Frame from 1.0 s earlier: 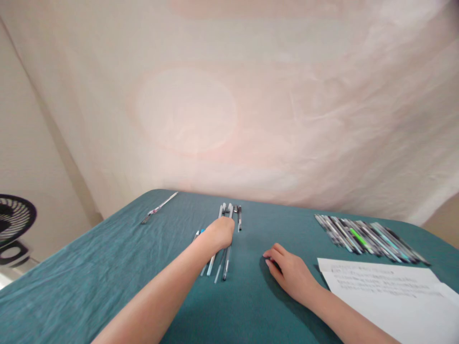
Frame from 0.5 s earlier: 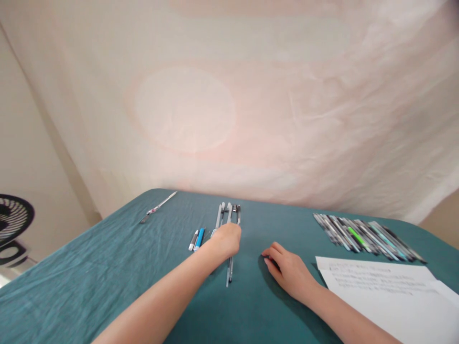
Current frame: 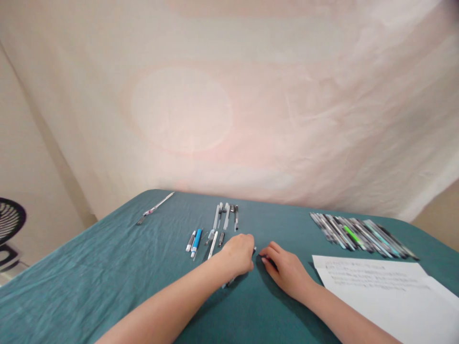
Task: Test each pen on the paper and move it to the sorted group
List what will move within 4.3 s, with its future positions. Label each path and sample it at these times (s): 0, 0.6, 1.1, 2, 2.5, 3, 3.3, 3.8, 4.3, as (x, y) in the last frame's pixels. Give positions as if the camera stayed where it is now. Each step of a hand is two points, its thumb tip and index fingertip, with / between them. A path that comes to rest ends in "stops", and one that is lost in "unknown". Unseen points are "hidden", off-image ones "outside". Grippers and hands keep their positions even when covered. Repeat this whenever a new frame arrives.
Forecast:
clear pen with black grip: (252, 251) (261, 238) (261, 233) (255, 240) (252, 244) (252, 245) (253, 242) (261, 237) (260, 235)
thin ink refill: hidden hidden hidden (229, 210) (229, 208) (229, 209) (235, 211) (254, 216) hidden
left hand: (247, 261)/(252, 252) (258, 244)/(259, 244) (269, 232)/(269, 228) (226, 199)/(227, 200) (226, 196)/(228, 198) (227, 197)/(229, 198) (235, 200)/(237, 203) (252, 217)/(255, 222) (222, 243)/(223, 240)
right hand: (268, 261)/(262, 260) (270, 245)/(273, 252) (268, 248)/(268, 261) (264, 258)/(256, 254) (262, 261)/(255, 261) (263, 262)/(255, 262) (262, 259)/(256, 259) (265, 252)/(259, 250) (265, 252)/(259, 248)

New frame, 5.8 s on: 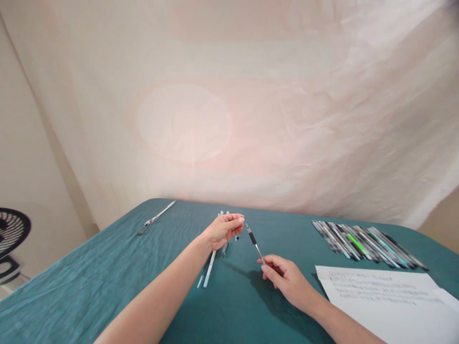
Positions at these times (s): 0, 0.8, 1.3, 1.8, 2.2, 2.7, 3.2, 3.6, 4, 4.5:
clear pen with black grip: (257, 248) (258, 248) (261, 244) (266, 243) (268, 241) (269, 241) (269, 243) (298, 251) (395, 250) outside
small pen tip cone: (242, 221) (249, 229) hidden hidden hidden hidden hidden hidden hidden hidden
left hand: (243, 221)/(243, 219) (250, 228)/(250, 230) (251, 226)/(252, 226) (255, 226)/(254, 225) (256, 227)/(255, 224) (256, 227)/(256, 225) (256, 228)/(256, 226) (266, 239)/(269, 239) (308, 313)/(312, 293) (305, 316)/(313, 295)
right hand: (265, 266)/(258, 263) (266, 265)/(260, 263) (269, 257)/(266, 257) (271, 252)/(272, 253) (274, 250)/(274, 251) (277, 247)/(273, 255) (276, 248)/(274, 255) (284, 246)/(275, 238) (357, 244)/(357, 247) (431, 291)/(436, 300)

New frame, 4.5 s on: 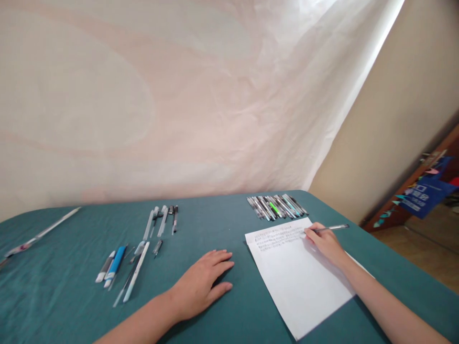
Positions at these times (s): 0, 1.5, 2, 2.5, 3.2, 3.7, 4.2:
clear pen with black grip: (326, 229) (326, 229) (324, 229) (328, 233) (213, 267) (233, 257) (279, 260)
clear and black pen cap: (158, 247) (158, 247) (158, 247) (158, 247) (178, 247) (192, 247) (203, 249)
right hand: (307, 231)/(309, 236) (310, 233)/(310, 238) (309, 233)/(311, 238) (307, 232)/(307, 231) (203, 271)/(201, 267) (225, 258)/(221, 253) (271, 256)/(270, 254)

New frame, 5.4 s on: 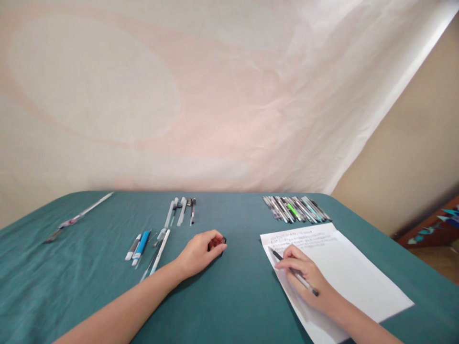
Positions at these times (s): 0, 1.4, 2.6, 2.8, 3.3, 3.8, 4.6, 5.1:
clear pen with black grip: (294, 271) (298, 264) (300, 269) (299, 271) (298, 272) (301, 270) (212, 273) (216, 267)
clear and black pen cap: (223, 241) (223, 240) (223, 240) (223, 240) (223, 241) (222, 239) (211, 231) (217, 235)
left hand: (225, 246)/(224, 246) (225, 246)/(224, 246) (226, 246)/(224, 246) (225, 246)/(224, 246) (225, 246)/(224, 246) (225, 245)/(223, 245) (215, 228)/(214, 229) (219, 231)/(218, 235)
right hand: (289, 273)/(277, 272) (286, 263)/(283, 259) (286, 264)/(284, 264) (287, 268)/(279, 267) (287, 269)/(276, 268) (288, 267)/(278, 269) (237, 268)/(226, 264) (237, 262)/(227, 259)

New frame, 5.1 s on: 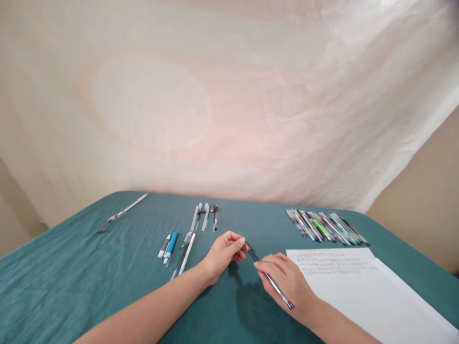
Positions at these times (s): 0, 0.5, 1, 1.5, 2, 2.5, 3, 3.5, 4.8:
clear pen with black grip: (268, 276) (270, 279) (250, 242) (292, 216) (292, 219) (293, 223) stops
clear and black pen cap: (245, 244) (248, 248) (234, 232) (275, 206) (287, 212) stops
clear pen with black grip: (216, 218) (216, 218) (216, 218) (216, 218) (216, 218) (215, 215) (223, 222) (226, 221) (252, 239)
thin ink refill: hidden hidden hidden hidden hidden hidden (212, 218) (212, 218) (225, 218)
left hand: (246, 240)/(244, 243) (245, 242)/(243, 246) (232, 229)/(229, 230) (234, 238)/(236, 228) (225, 235)/(223, 225) (225, 237)/(222, 231) (230, 244)/(226, 241) (227, 238)/(226, 233) (220, 227)/(222, 223)
right hand: (265, 274)/(255, 270) (262, 273)/(254, 271) (270, 263)/(261, 251) (309, 227)/(306, 230) (299, 228)/(299, 227) (290, 231)/(293, 226) (258, 246)/(257, 242) (238, 232)/(239, 234) (248, 239)/(251, 248)

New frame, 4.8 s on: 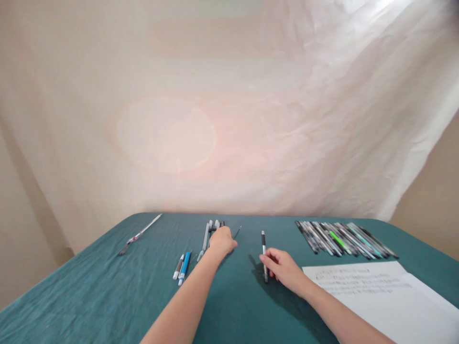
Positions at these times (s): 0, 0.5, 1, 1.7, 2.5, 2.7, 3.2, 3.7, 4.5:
clear pen with black grip: (265, 256) (261, 265) (262, 265) (262, 257) (262, 258) (262, 258) (263, 259) (263, 259) (260, 264)
thin ink refill: (236, 234) (247, 218) (249, 218) hidden hidden hidden hidden hidden hidden
left hand: (232, 244)/(234, 240) (250, 225)/(252, 223) (252, 226)/(253, 224) (224, 223)/(229, 222) (222, 231)/(226, 231) (221, 232)/(225, 233) (225, 236)/(228, 235) (218, 244)/(224, 244) (235, 241)/(239, 240)
right hand: (260, 257)/(265, 266) (259, 269)/(261, 279) (260, 269)/(261, 280) (261, 262)/(255, 265) (260, 262)/(255, 266) (260, 263)/(255, 267) (260, 264)/(258, 270) (260, 263)/(259, 272) (259, 270)/(259, 279)

